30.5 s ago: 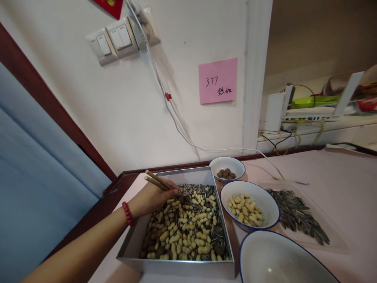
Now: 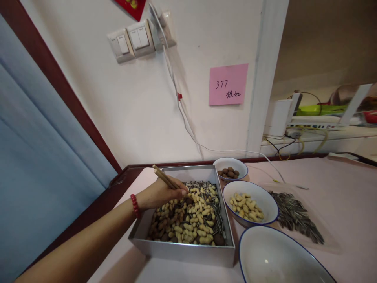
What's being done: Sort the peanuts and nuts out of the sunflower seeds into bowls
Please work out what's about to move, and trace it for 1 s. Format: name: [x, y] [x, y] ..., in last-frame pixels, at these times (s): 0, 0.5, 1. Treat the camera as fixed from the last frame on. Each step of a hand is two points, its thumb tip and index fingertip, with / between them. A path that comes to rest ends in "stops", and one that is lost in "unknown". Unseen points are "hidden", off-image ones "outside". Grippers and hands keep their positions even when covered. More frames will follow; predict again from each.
right hand: [213, 250]/[202, 254] [211, 251]/[199, 252] [224, 196]/[213, 204]

